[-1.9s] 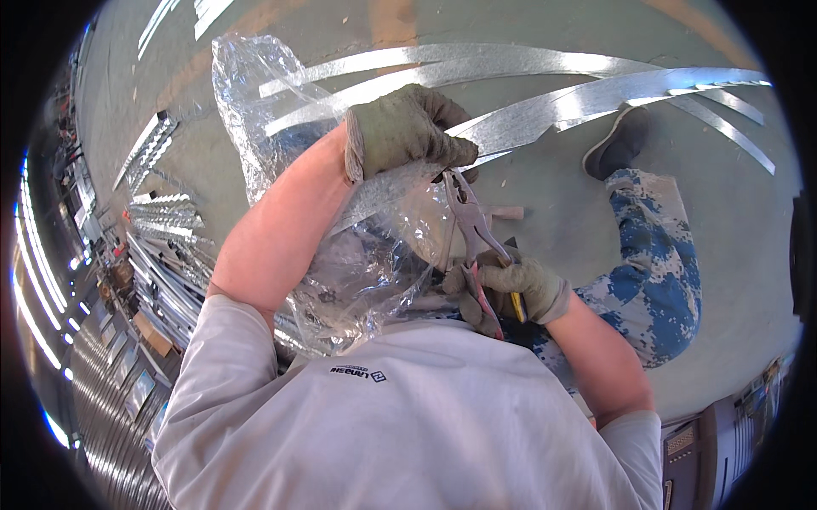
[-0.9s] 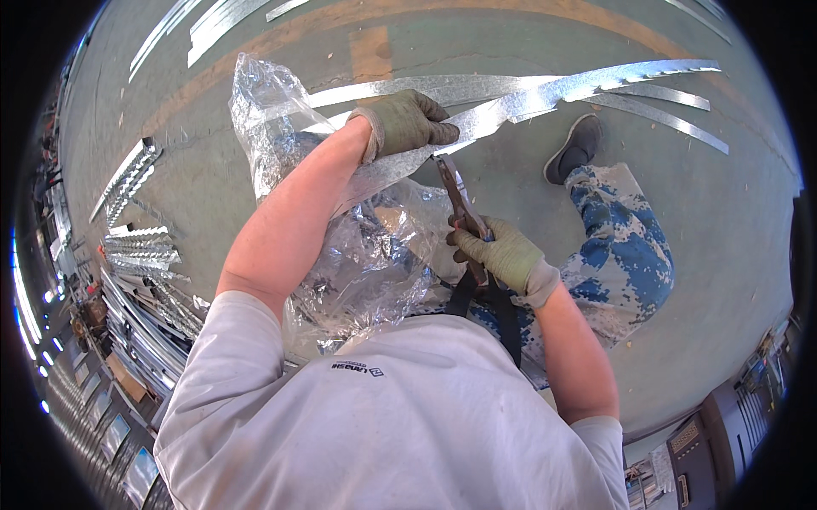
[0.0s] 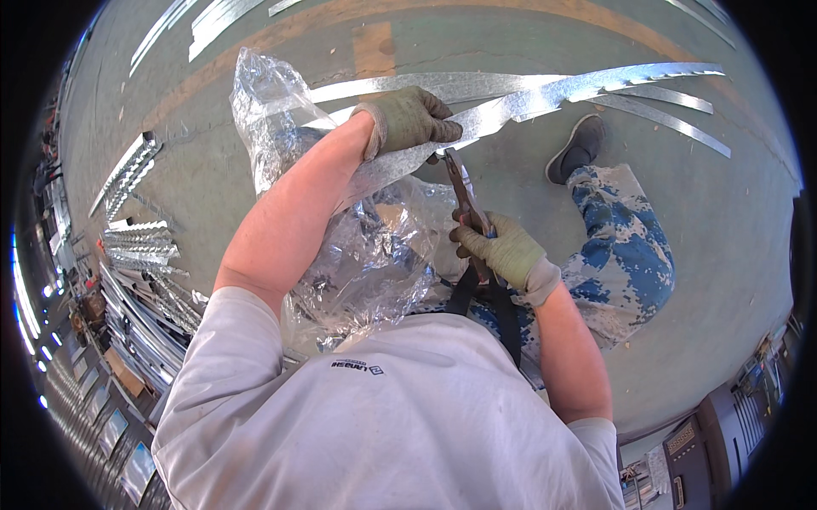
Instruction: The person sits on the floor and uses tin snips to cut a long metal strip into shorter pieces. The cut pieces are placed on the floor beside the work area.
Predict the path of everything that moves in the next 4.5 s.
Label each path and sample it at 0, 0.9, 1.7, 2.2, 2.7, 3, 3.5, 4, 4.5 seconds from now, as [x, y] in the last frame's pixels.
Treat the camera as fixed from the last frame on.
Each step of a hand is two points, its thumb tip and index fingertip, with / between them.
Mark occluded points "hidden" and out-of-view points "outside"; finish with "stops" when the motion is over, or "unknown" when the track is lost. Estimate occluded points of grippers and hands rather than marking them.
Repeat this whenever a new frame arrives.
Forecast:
long notched galvanized metal strip: [526, 103] [518, 108] [517, 111] [535, 111] [505, 126] [500, 134] [509, 152] [494, 129] [491, 130]
pliers with red and yellow-blue handles: [468, 210] [469, 199] [487, 185] [478, 192] [494, 178] [528, 166] [528, 178] [455, 227] [444, 228]
left hand: [459, 138]/[446, 130] [467, 136]/[454, 131] [470, 127]/[460, 124] [466, 136]/[457, 123] [444, 115]/[431, 92] [400, 174]/[385, 136] [397, 226]/[429, 195] [384, 201]/[416, 162] [380, 203]/[410, 164]
right hand: [458, 231]/[457, 226] [457, 233]/[463, 206] [482, 229]/[505, 208] [469, 231]/[493, 205] [489, 217]/[505, 188] [518, 207]/[538, 175] [522, 212]/[543, 183] [455, 263]/[455, 249] [440, 266]/[441, 256]

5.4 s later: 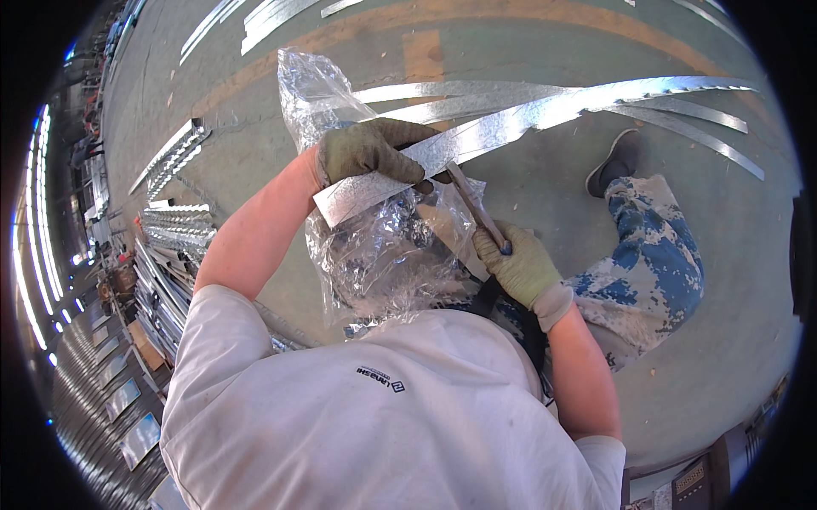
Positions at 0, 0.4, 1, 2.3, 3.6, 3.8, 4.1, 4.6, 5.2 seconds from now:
long notched galvanized metal strip: [521, 120] [522, 117] [522, 114] [547, 109] [540, 112] [535, 117] [541, 118] [548, 120] [553, 113]
pliers with red and yellow-blue handles: [476, 210] [474, 211] [473, 212] [488, 212] [500, 200] [512, 198] [535, 192] [537, 184] [531, 164]
left hand: [418, 180]/[448, 150] [421, 177]/[449, 150] [424, 173]/[450, 151] [434, 170]/[458, 139] [427, 172]/[463, 139] [433, 170]/[470, 142] [451, 163]/[481, 154] [402, 79]/[468, 118] [393, 106]/[439, 108]
right hand: [474, 241]/[480, 235] [474, 248]/[473, 244] [475, 252]/[462, 261] [482, 242]/[473, 239] [487, 233]/[505, 210] [501, 233]/[524, 207] [523, 236]/[547, 213] [525, 226]/[549, 198] [522, 203]/[544, 179]

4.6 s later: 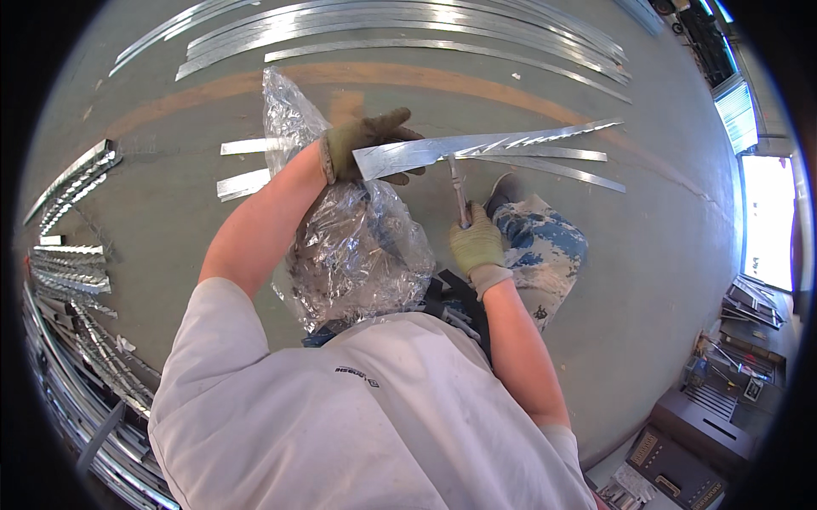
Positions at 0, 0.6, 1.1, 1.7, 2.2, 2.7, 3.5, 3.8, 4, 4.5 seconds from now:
pliers with red and yellow-blue handles: [460, 195] [448, 187] [428, 210] [406, 202] [409, 203] [411, 208] [412, 203] [419, 198] [421, 195] [423, 181]
left hand: [403, 109]/[425, 145] [390, 125]/[405, 137] [386, 124]/[400, 132] [393, 128]/[404, 132] [397, 131]/[402, 133] [394, 142]/[383, 172] [395, 140]/[381, 170] [400, 138]/[387, 163] [402, 135]/[390, 163] [404, 134]/[397, 159]
right hand: [455, 224]/[466, 206] [445, 214]/[456, 199] [422, 234]/[418, 234] [396, 227]/[395, 226] [398, 228]/[391, 219] [401, 231]/[394, 223] [402, 231]/[400, 222] [412, 228]/[415, 219] [417, 226]/[424, 211] [417, 220]/[431, 208]

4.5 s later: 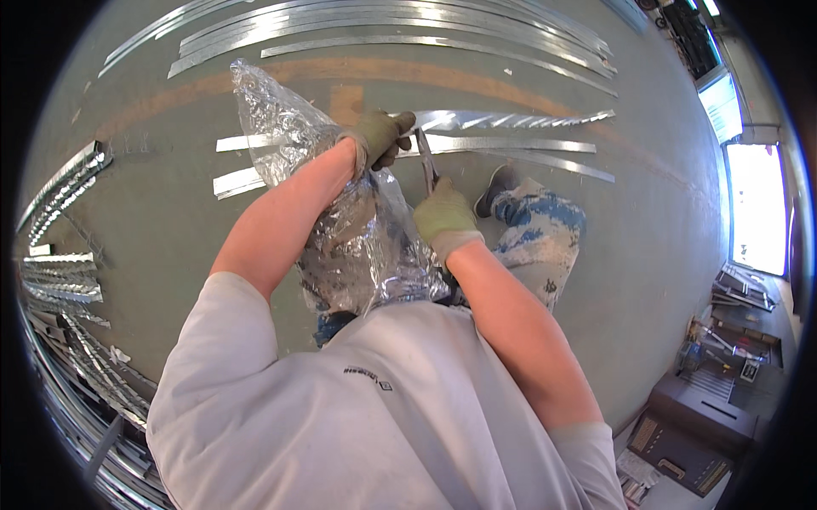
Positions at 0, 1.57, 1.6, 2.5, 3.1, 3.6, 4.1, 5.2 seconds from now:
long notched galvanized metal strip: [492, 120] [506, 131] [507, 130] [583, 155] [526, 153] [329, 62] hidden [168, 214]
pliers with red and yellow-blue handles: [428, 163] [419, 195] [420, 194] [503, 191] [550, 163] [576, 8] hidden [258, 210]
left hand: [411, 117]/[403, 141] [414, 128]/[405, 143] [414, 127]/[404, 142] [498, 145]/[486, 180] [471, 190]/[464, 224] [153, 290]/[230, 284] [140, 468]/[194, 465] [256, 291]/[275, 275]
right hand: [424, 200]/[436, 190] [415, 217]/[407, 209] [413, 218]/[406, 210] [527, 175]/[504, 172] [569, 151]/[556, 139] outside unknown

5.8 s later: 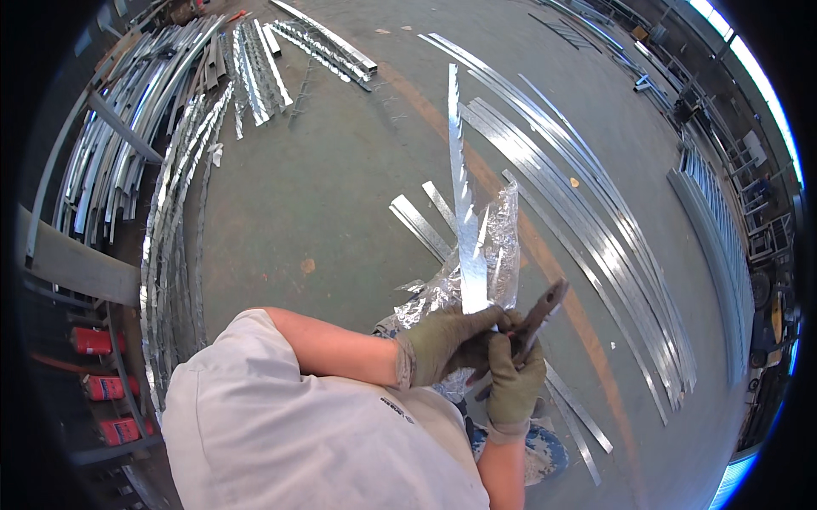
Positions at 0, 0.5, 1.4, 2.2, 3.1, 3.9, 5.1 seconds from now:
long notched galvanized metal strip: [465, 204] [534, 274] [562, 282] [597, 190] [465, 243] [456, 277] [427, 280]
pliers with red and yellow-blue handles: [530, 329] [597, 371] [647, 420] hidden hidden [614, 449] [605, 442]
left hand: [501, 312]/[510, 326] [609, 409]/[594, 423] [479, 203]/[477, 219] [592, 163]/[592, 159] [461, 222]/[465, 222] [446, 253]/[456, 250] [410, 249]/[418, 244]
right hand: [494, 336]/[505, 318] [576, 382]/[585, 345] [655, 442]/[664, 381] outside/[664, 503] [612, 452]/[634, 444] [636, 453]/[640, 436] [618, 431]/[646, 426]

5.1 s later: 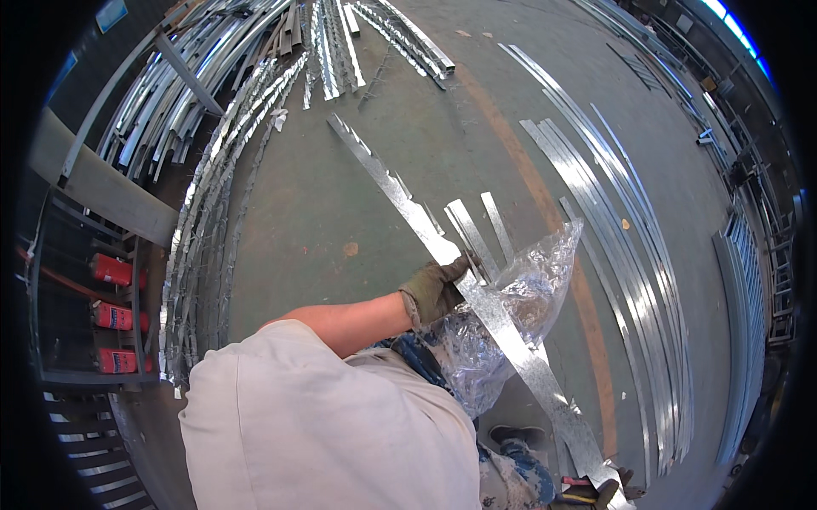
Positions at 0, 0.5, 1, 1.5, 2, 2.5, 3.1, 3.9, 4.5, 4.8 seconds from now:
long notched galvanized metal strip: [475, 291] [490, 311] [507, 333] [535, 341] [541, 345] [544, 349] [547, 353] stops
pliers with red and yellow-blue handles: [597, 488] [573, 449] [579, 429] [591, 410] [554, 490] [557, 487] [565, 471] stops
left hand: [464, 257]/[472, 253] [435, 232]/[446, 234] [430, 234]/[428, 238] [548, 395]/[550, 392] [583, 398]/[582, 406] [602, 404]/[605, 417] [602, 413]/[606, 425] stops
right hand: [613, 481]/[638, 482] [600, 447]/[607, 431] [586, 414]/[602, 406] [590, 403]/[601, 393] [556, 478]/[571, 469] [534, 477]/[546, 467] [535, 482]/[551, 474] [544, 481]/[563, 474] stops

